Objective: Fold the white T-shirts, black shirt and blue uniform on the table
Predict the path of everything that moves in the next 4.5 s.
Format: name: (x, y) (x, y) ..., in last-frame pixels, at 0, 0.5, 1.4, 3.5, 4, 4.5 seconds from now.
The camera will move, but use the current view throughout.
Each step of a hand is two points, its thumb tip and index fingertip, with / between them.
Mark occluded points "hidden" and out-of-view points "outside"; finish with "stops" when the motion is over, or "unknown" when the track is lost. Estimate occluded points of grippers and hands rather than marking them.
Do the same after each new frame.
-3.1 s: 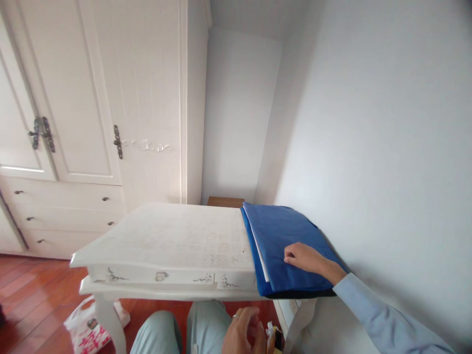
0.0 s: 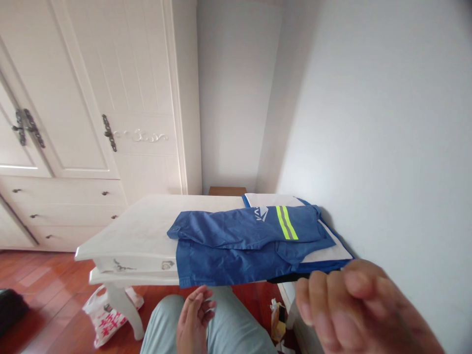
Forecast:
blue uniform with reflective stripes: (247, 241) (247, 241) (242, 241) (117, 244) (112, 241) (112, 248)
left hand: (202, 293)/(203, 289) (234, 241)/(229, 226) (227, 232)/(234, 234) unknown
right hand: (366, 291)/(336, 291) (284, 245)/(262, 242) (288, 270)/(273, 270) (152, 211)/(133, 235) (154, 182)/(155, 185) (162, 203)/(163, 200)

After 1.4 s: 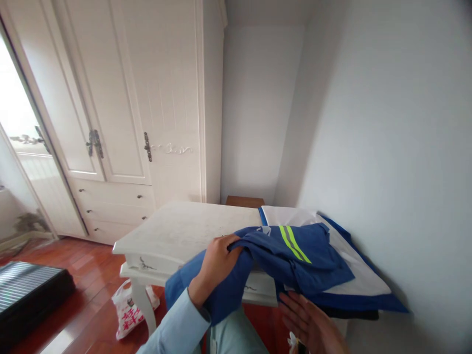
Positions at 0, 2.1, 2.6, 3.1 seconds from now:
blue uniform with reflective stripes: (254, 258) (145, 244) (142, 241) (141, 246)
right hand: (306, 298)/(289, 294) (176, 216)/(159, 236) (179, 190)/(179, 193) (184, 209)/(185, 207)

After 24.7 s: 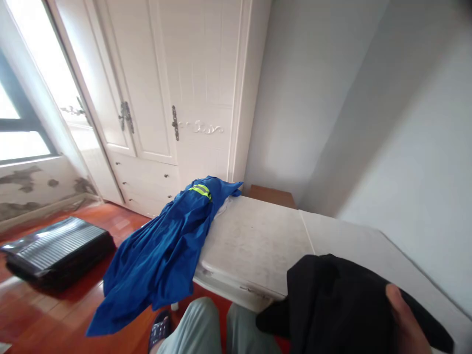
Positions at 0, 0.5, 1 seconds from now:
black shirt: hidden (178, 295) (148, 243)

